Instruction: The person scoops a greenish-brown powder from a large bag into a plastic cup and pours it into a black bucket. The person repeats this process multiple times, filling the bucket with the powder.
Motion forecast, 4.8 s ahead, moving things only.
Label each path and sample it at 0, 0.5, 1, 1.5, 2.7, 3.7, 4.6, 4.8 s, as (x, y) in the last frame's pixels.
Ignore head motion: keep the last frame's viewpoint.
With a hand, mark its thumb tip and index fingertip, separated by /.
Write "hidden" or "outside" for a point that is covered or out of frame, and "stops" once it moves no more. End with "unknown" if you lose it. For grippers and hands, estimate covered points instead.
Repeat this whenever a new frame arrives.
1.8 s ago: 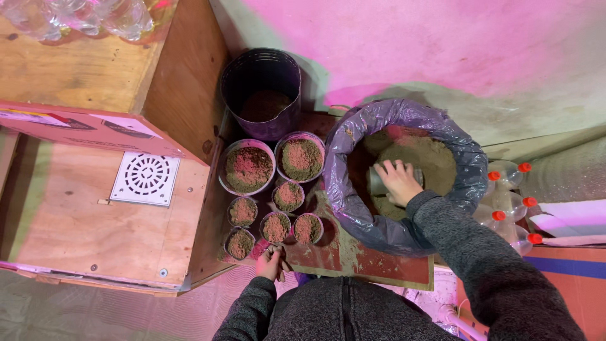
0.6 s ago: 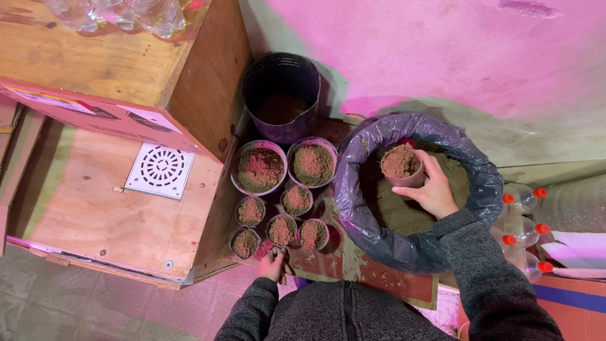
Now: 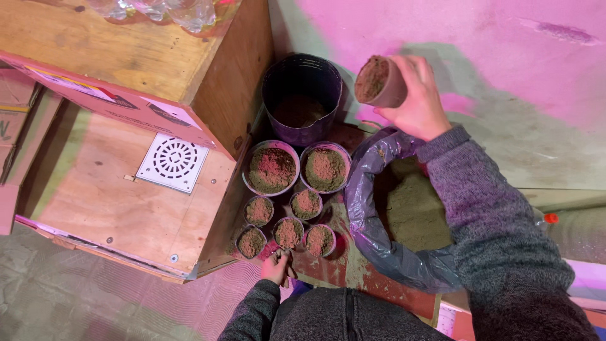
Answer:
clear plastic cup: (383, 82) (336, 64) (345, 47) (416, 127) (389, 208) (423, 184) (417, 138) (378, 90)
right hand: (373, 112)/(389, 60) (345, 69)/(319, 50) (349, 61)/(310, 54) (421, 141)/(397, 113) (385, 226)/(383, 193) (409, 204)/(435, 166) (396, 165)/(422, 115) (363, 123)/(380, 66)

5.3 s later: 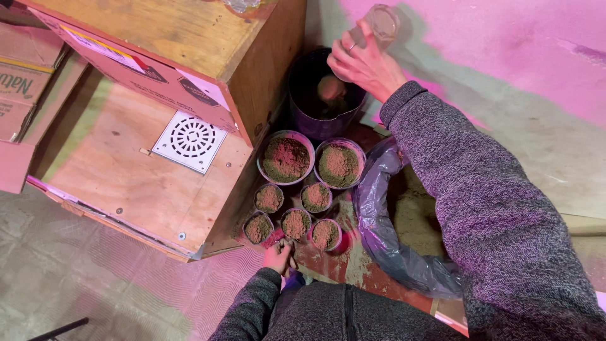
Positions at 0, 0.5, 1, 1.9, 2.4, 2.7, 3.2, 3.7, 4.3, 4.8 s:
clear plastic cup: (367, 40) (432, 89) (456, 209) (391, 193) (423, 186) (434, 187) (392, 148) (381, 144) (378, 144) (375, 143)
right hand: (354, 59)/(331, 52) (416, 118)/(434, 62) (448, 220)/(443, 188) (380, 205)/(393, 181) (409, 206)/(435, 172) (416, 205)/(446, 169) (395, 170)/(395, 128) (387, 165)/(376, 127) (385, 164)/(371, 128) (383, 158)/(366, 128)

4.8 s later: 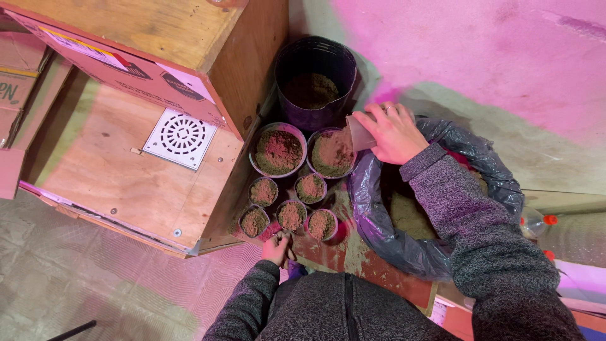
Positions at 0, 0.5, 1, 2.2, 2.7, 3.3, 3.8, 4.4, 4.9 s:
clear plastic cup: (367, 131) (367, 129) (372, 126) (392, 62) (438, 192) (420, 166) (387, 177) (392, 173) (416, 173)
right hand: (376, 146)/(358, 116) (375, 150)/(361, 113) (376, 152)/(371, 107) (405, 76)/(365, 42) (432, 204)/(455, 181) (418, 174)/(427, 157) (372, 188)/(393, 164) (380, 189)/(398, 164) (399, 192)/(430, 157)

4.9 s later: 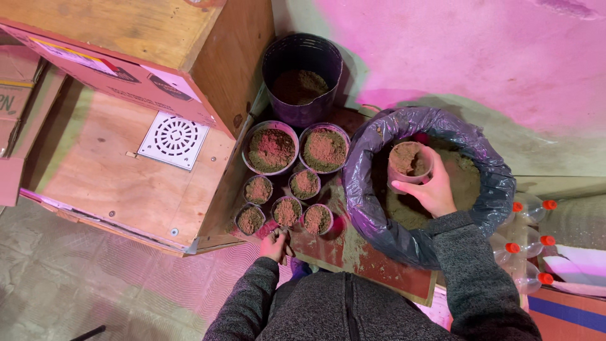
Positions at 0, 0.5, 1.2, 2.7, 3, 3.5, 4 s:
clear plastic cup: (409, 165) (364, 73) (351, 23) (400, 182) (393, 182) (392, 165) (442, 158)
right hand: (393, 184)/(422, 148) (353, 105)/(372, 48) (344, 35)/(317, 25) (395, 194)/(390, 166) (388, 199)/(383, 171) (381, 179)/(397, 147) (428, 175)/(456, 134)

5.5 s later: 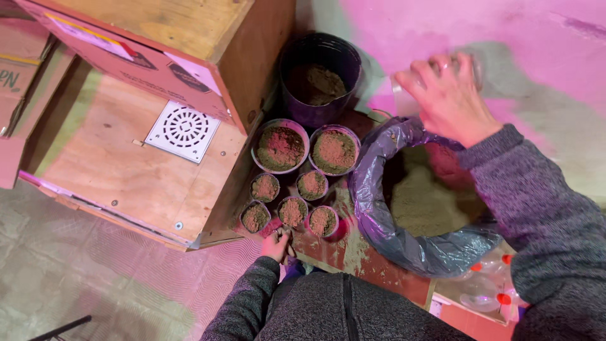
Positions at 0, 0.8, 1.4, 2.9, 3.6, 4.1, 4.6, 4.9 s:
clear plastic cup: (428, 85) (418, 222) (395, 213) (380, 55) (392, 12) (444, 154) (443, 180) (432, 170)
right hand: (428, 100)/(402, 76) (427, 230)/(405, 215) (396, 231)/(385, 199) (370, 84)/(389, 30) (383, 20)/(352, 10) (427, 174)/(451, 137) (433, 187)/(450, 174) (427, 163)/(432, 158)

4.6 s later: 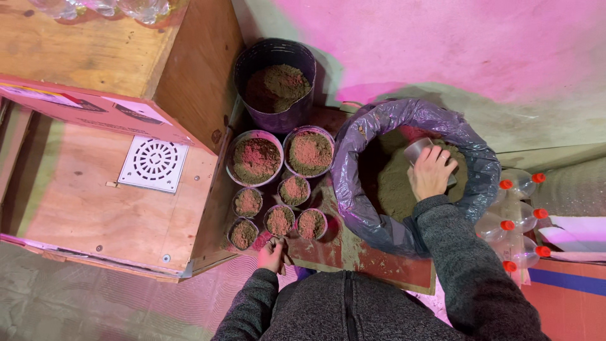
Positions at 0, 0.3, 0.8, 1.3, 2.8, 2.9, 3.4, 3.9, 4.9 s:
clear plastic cup: (425, 156) (413, 148) (386, 157) (382, 159) (275, 142) (272, 142) (275, 141) (274, 134) (302, 110)
right hand: (417, 165)/(430, 149) (407, 143)/(410, 137) (375, 169)/(385, 148) (373, 169)/(377, 145) (284, 159)/(260, 125) (281, 158)/(260, 126) (283, 156)/(260, 126) (280, 148)/(253, 121) (307, 136)/(297, 88)

